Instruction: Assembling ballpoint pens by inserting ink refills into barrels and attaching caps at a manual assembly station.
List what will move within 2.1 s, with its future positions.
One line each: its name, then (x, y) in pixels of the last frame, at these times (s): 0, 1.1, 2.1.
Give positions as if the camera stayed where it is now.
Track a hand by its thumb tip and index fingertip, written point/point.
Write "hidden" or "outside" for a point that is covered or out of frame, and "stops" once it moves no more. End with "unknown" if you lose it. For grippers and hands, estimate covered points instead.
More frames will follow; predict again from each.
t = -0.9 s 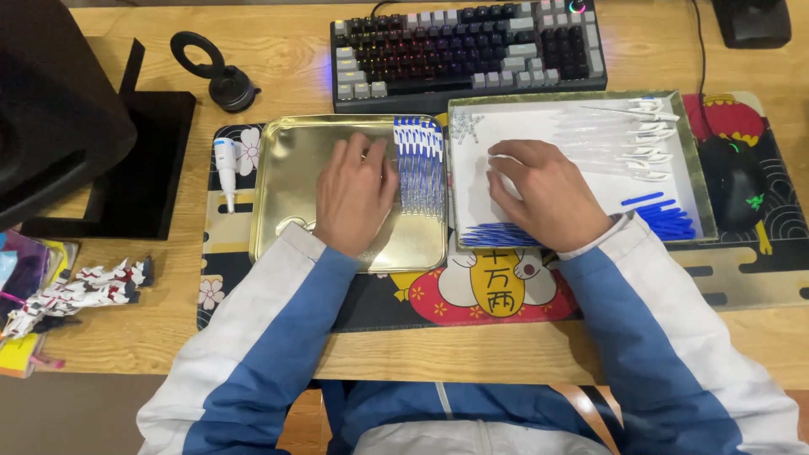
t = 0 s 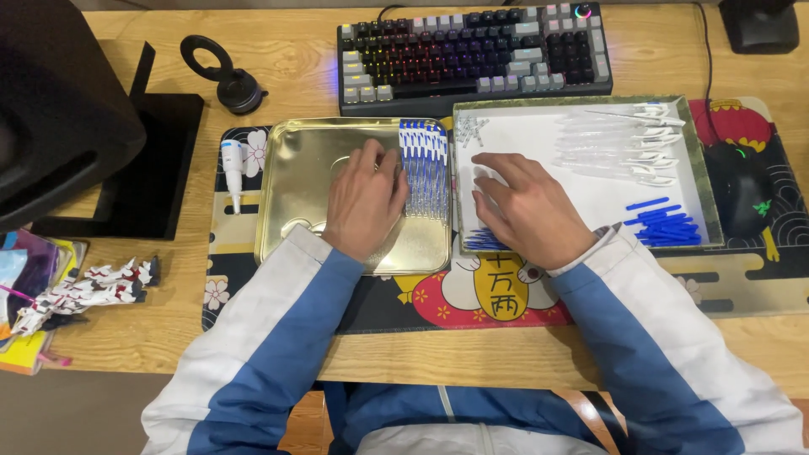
left hand: (402, 177)/(393, 163) (402, 174)/(388, 165) (399, 172)/(399, 143)

